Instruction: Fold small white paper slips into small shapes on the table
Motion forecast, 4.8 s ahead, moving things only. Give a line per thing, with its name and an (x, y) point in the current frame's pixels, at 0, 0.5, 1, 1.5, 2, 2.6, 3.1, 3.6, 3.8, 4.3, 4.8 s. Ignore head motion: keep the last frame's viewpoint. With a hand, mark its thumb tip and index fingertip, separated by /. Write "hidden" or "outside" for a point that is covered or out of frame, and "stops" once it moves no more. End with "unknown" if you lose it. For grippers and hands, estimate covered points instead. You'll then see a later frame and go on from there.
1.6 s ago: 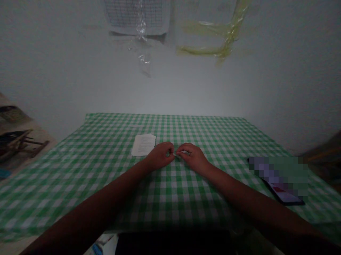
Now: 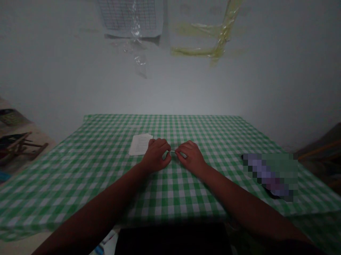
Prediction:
left hand: (167, 155)/(169, 153) (165, 152)/(165, 153) (172, 154)/(172, 154) (173, 154)/(173, 155) (175, 154)/(174, 150) (170, 149)/(169, 150) (169, 147)/(171, 146) (170, 152)/(174, 147) (172, 153)/(174, 150) stops
right hand: (176, 153)/(175, 155) (177, 151)/(176, 154) (177, 152)/(176, 152) (180, 152)/(180, 152) (181, 151)/(180, 152) (185, 148)/(183, 145) (179, 152)/(177, 154) stops

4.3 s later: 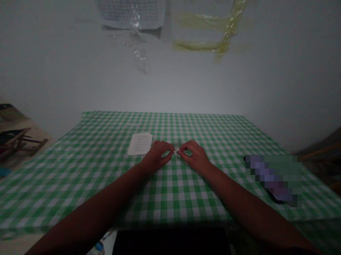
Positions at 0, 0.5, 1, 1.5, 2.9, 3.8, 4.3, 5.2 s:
small folded white paper slip: (177, 152) (178, 155) (178, 156) (179, 156) (179, 155) (182, 165) (182, 166) (179, 157)
left hand: (172, 153)/(173, 153) (173, 154)/(173, 153) (173, 154)/(173, 153) (173, 154)/(173, 153) (174, 154)/(173, 153) (175, 164)/(177, 163) (173, 168)/(179, 166) (171, 166)/(177, 164)
right hand: (178, 152)/(180, 152) (178, 152)/(178, 152) (178, 152)/(178, 153) (178, 152)/(179, 153) (179, 151)/(179, 154) (181, 156)/(180, 158) (181, 159)/(180, 158) (184, 159)/(182, 158)

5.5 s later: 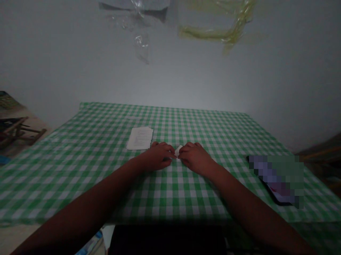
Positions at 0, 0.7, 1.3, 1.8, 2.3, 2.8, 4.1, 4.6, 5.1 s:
left hand: (169, 161)/(176, 160) (165, 155)/(174, 153) (168, 161)/(176, 160) (173, 161)/(176, 158) (178, 160)/(176, 155) (176, 150)/(175, 144) (176, 152)/(175, 147) (180, 156)/(179, 155) (178, 155)/(178, 157)
right hand: (183, 159)/(180, 160) (184, 161)/(179, 162) (185, 160)/(182, 160) (190, 154)/(188, 154) (183, 156)/(182, 153) (182, 146)/(182, 152) (181, 154)/(184, 156) (180, 155)/(180, 157) (178, 155)/(179, 158)

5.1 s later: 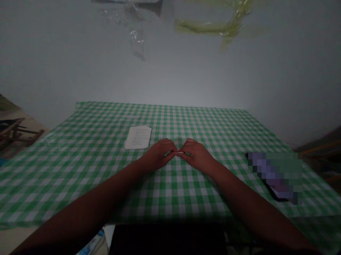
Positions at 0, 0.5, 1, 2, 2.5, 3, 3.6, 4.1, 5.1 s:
small folded white paper slip: (179, 152) (177, 145) (178, 148) (177, 149) (174, 143) (178, 149) (179, 147) (179, 148) (178, 152)
left hand: (177, 154)/(176, 156) (168, 145)/(168, 144) (171, 148)/(171, 150) (175, 150)/(174, 154) (167, 142)/(167, 145) (177, 150)/(175, 153) (175, 148)/(174, 150) (177, 150)/(176, 152) (177, 151)/(176, 153)
right hand: (176, 154)/(177, 157) (183, 148)/(185, 151) (180, 149)/(182, 153) (178, 151)/(177, 153) (190, 140)/(190, 143) (181, 150)/(179, 151) (186, 146)/(183, 145) (185, 147)/(186, 150) (181, 151)/(179, 152)

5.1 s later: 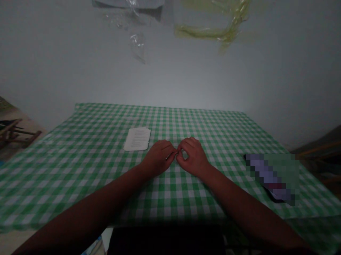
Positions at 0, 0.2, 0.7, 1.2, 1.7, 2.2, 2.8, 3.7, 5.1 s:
small folded white paper slip: (177, 154) (177, 153) (178, 151) (175, 151) (173, 147) (174, 151) (174, 150) (174, 148) (176, 151)
left hand: (176, 153)/(175, 155) (176, 153)/(175, 155) (173, 151)/(173, 152) (172, 153)/(174, 153) (163, 147)/(163, 147) (171, 151)/(172, 152) (170, 151)/(171, 151) (164, 148)/(164, 150) (172, 151)/(172, 153)
right hand: (180, 152)/(179, 153) (180, 153)/(179, 154) (186, 149)/(186, 150) (178, 153)/(179, 156) (178, 150)/(178, 153) (175, 152)/(176, 155) (176, 151)/(177, 154) (179, 150)/(178, 152) (176, 152)/(176, 155)

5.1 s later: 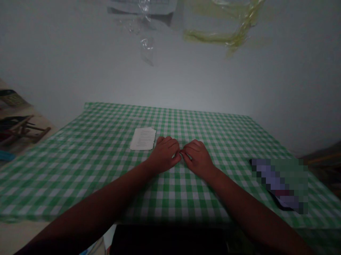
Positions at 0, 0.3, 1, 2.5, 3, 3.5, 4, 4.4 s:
left hand: (177, 152)/(177, 154) (174, 151)/(174, 152) (169, 148)/(169, 149) (173, 154)/(174, 154) (171, 150)/(172, 151) (178, 154)/(177, 155) (173, 148)/(173, 150) (173, 148)/(176, 147)
right hand: (181, 153)/(181, 156) (182, 152)/(181, 155) (186, 149)/(185, 152) (180, 154)/(179, 156) (184, 149)/(183, 152) (183, 152)/(181, 154) (194, 146)/(193, 146) (185, 149)/(184, 142)

